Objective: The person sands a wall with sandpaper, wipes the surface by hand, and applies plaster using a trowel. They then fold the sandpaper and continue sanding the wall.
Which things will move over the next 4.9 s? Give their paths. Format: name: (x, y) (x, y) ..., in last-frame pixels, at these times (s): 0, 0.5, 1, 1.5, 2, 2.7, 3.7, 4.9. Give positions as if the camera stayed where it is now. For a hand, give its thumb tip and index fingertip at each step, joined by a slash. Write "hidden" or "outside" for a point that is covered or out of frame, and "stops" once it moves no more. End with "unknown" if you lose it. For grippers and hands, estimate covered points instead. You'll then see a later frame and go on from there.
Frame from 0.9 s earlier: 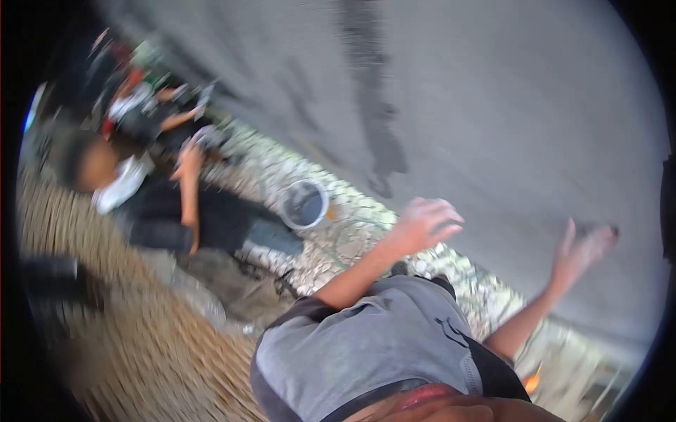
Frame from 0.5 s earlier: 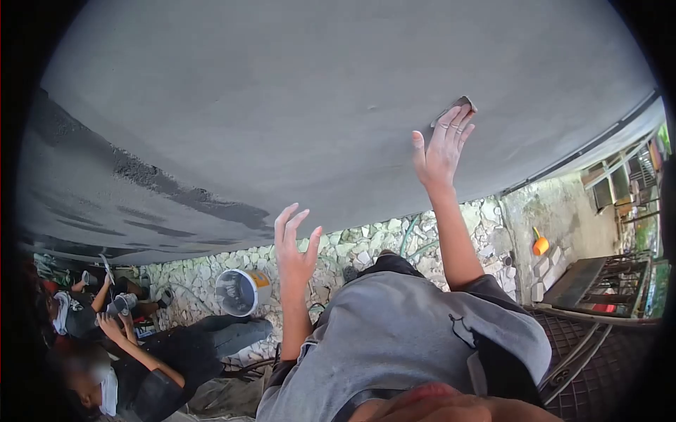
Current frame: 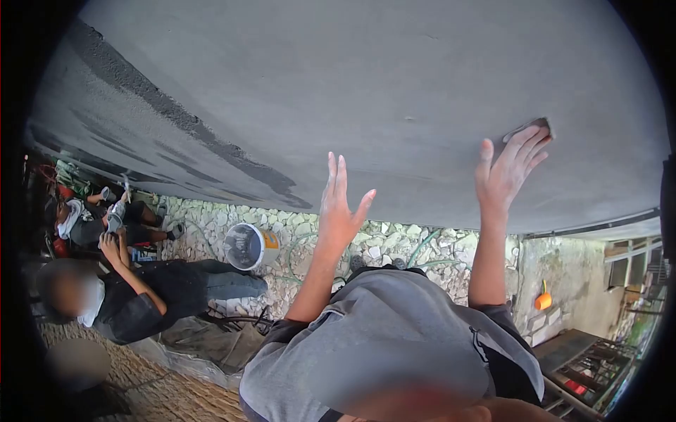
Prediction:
folded gray sandpaper: (531, 132) (553, 127) (550, 115) (535, 93) (577, 148) (574, 131) (494, 159) (494, 161)
left hand: (372, 193)/(338, 157) (385, 184)/(352, 150) (382, 181)/(354, 150) (380, 181)/(354, 150) (357, 183)/(318, 156) (370, 170)/(330, 138) (389, 103)/(361, 60) (328, 121)/(275, 104)
right hand: (482, 140)/(535, 126) (502, 136)/(550, 122) (491, 131)/(543, 113) (469, 122)/(521, 95) (531, 135)/(576, 139) (530, 128)/(580, 127) (464, 174)/(497, 155) (467, 175)/(497, 155)

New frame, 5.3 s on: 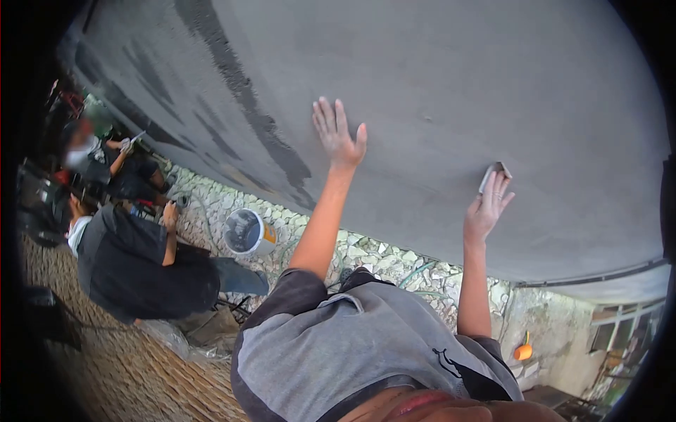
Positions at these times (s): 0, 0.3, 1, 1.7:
folded gray sandpaper: (495, 175) (453, 207) (465, 156) (542, 181)
left hand: (364, 128)/(337, 103) (366, 231)/(357, 211) (366, 241)/(357, 233) (368, 190)/(364, 179)
right hand: (483, 195)/(495, 174) (454, 228)/(456, 207) (457, 180)/(459, 158) (523, 200)/(534, 180)

